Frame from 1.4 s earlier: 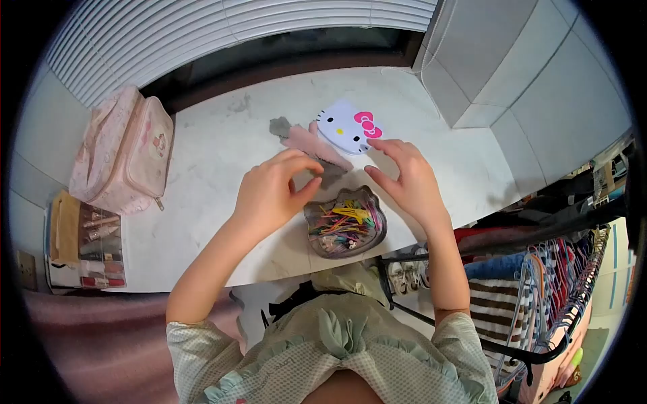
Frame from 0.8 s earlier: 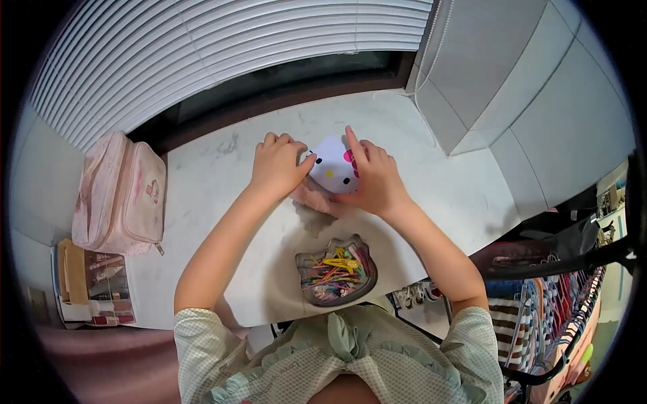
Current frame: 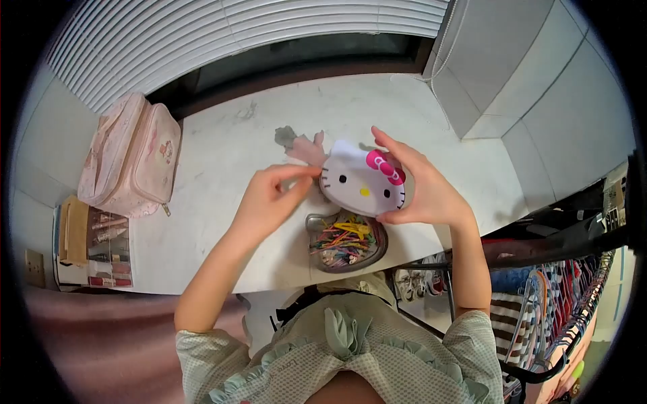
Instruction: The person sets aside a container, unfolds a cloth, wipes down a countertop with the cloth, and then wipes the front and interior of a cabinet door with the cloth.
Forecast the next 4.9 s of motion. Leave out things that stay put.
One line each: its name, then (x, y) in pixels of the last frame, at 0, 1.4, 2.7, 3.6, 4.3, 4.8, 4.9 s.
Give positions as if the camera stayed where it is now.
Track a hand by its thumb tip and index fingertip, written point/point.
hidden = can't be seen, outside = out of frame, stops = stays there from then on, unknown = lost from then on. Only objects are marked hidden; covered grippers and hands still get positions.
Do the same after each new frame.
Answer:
white Hello Kitty lid: (363, 180) (344, 246) (235, 248) (137, 258) (137, 250) stops
pink and gray cloth: (306, 150) (306, 150) (306, 150) (306, 150) (303, 149) (333, 168) (344, 172)
left hand: (303, 184)/(315, 174) (327, 284)/(307, 256) (233, 290)/(206, 278) (162, 299)/(139, 287) (203, 286)/(195, 277) (297, 202)/(285, 161) (321, 194)/(310, 165)
right hand: (384, 215)/(377, 130) (379, 265)/(345, 232) (269, 268)/(231, 217) (146, 251)/(119, 236) (279, 188)/(274, 162) (334, 164)/(334, 160) (354, 158)/(344, 159)

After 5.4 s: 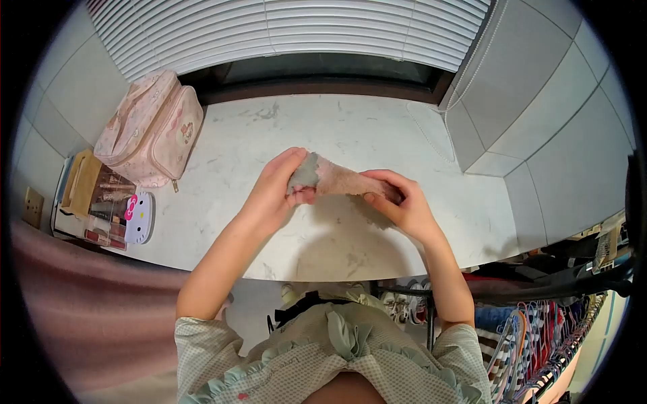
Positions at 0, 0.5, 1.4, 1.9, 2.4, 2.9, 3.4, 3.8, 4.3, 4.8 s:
pink and gray cloth: (341, 181) (297, 209) (269, 192) (301, 225) (284, 231) (266, 167) (272, 205) (307, 118) (331, 174) (341, 142)
left hand: (303, 153)/(311, 164) (282, 185)/(283, 192) (233, 203)/(235, 154) (248, 212)/(262, 197) (271, 256)/(269, 218) (252, 175)/(251, 147) (258, 214)/(256, 181) (301, 123)/(297, 102) (315, 184)/(321, 154) (331, 155)/(334, 129)
right hand: (369, 201)/(365, 177) (310, 224)/(318, 203) (258, 178)/(258, 184) (348, 215)/(357, 192) (290, 247)/(288, 213) (268, 175)/(264, 147) (273, 205)/(265, 174) (310, 117)/(307, 98) (337, 184)/(339, 154) (347, 149)/(349, 124)

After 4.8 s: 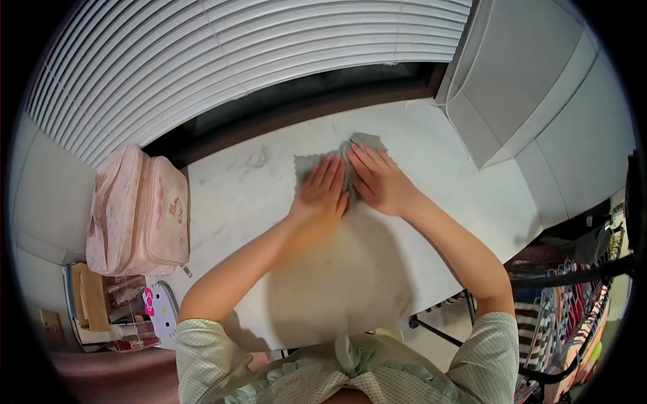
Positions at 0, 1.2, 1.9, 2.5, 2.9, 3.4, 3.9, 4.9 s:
pink and gray cloth: (346, 169) (422, 140) (415, 127) (371, 262) (317, 221) (328, 317) (379, 277) (495, 206)
left hand: (346, 195)/(341, 165) (418, 160)/(420, 134) (415, 145)/(412, 121) (361, 282)/(367, 251) (311, 234)/(310, 204) (330, 341)/(322, 313) (376, 308)/(376, 277) (485, 228)/(496, 204)
right hand: (360, 183)/(355, 153) (425, 154)/(427, 128) (420, 137)/(422, 116) (381, 287)/(382, 250) (328, 245)/(328, 213) (342, 338)/(337, 311) (389, 303)/(392, 272) (494, 223)/(504, 199)

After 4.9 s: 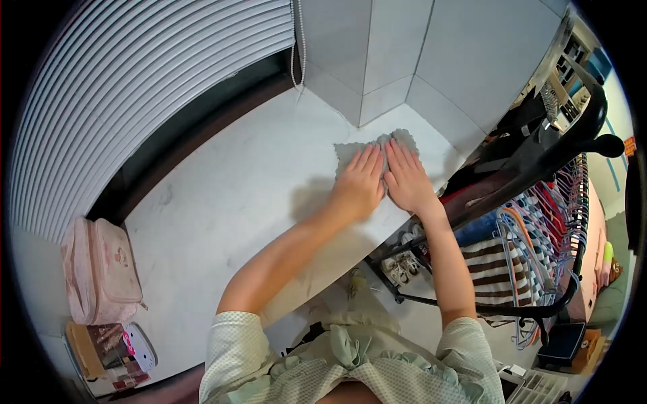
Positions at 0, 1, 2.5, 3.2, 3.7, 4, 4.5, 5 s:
pink and gray cloth: (382, 157) (435, 161) (255, 310) (187, 355) (176, 368) (178, 362) (180, 359) (182, 369)
left hand: (379, 182)/(380, 154) (431, 184)/(439, 160) (259, 333)/(246, 317) (192, 368)/(180, 360) (186, 374)/(176, 370) (184, 364)/(174, 361) (185, 361)/(173, 360) (186, 368)/(177, 371)
right hand: (389, 173)/(391, 145) (436, 172)/(451, 160) (271, 323)/(261, 309) (204, 358)/(188, 357) (192, 375)/(176, 375) (189, 370)/(177, 366) (189, 363)/(178, 358) (190, 368)/(182, 371)

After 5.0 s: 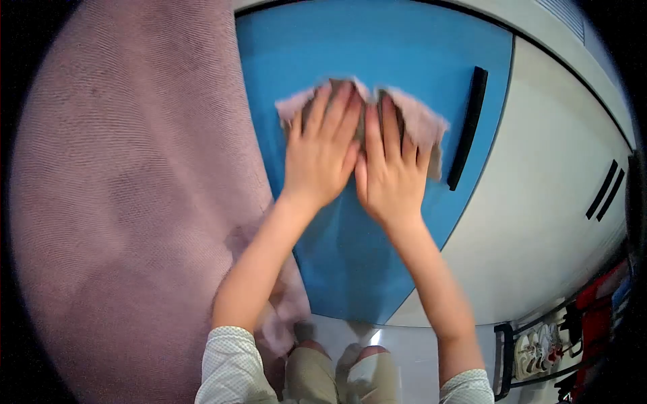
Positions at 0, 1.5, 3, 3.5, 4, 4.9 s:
pink and gray cloth: (365, 118) (363, 53) (504, 125) (480, 139) (407, 202) (309, 163)
left hand: (356, 142)/(357, 99) (359, 78)/(345, 27) (500, 166)/(497, 103) (473, 158)/(480, 110) (395, 213)/(403, 188) (302, 172)/(283, 142)
right hand: (362, 153)/(373, 108) (368, 86)/(372, 32) (509, 173)/(505, 107) (468, 170)/(493, 119) (394, 244)/(411, 205) (298, 207)/(295, 161)

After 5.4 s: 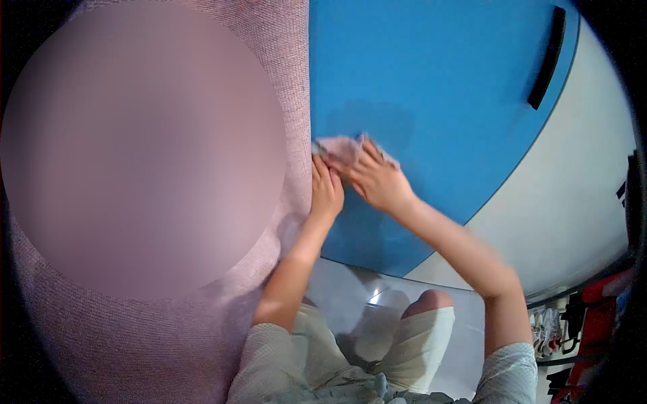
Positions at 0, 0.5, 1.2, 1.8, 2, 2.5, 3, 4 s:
pink and gray cloth: (350, 154) (387, 150) (471, 145) (499, 127) (454, 183) (440, 137) (401, 191) (352, 142)
left hand: (333, 167)/(311, 148) (387, 166)/(373, 140) (456, 163)/(468, 137) (490, 143)/(500, 118) (445, 195)/(453, 178) (431, 151)/(437, 128) (393, 199)/(391, 183) (335, 152)/(323, 132)
right hand: (350, 181)/(332, 155) (393, 182)/(384, 152) (461, 168)/(476, 140) (475, 156)/(502, 122) (438, 208)/(456, 179) (423, 166)/(439, 132) (399, 218)/(402, 190) (349, 176)/(360, 155)

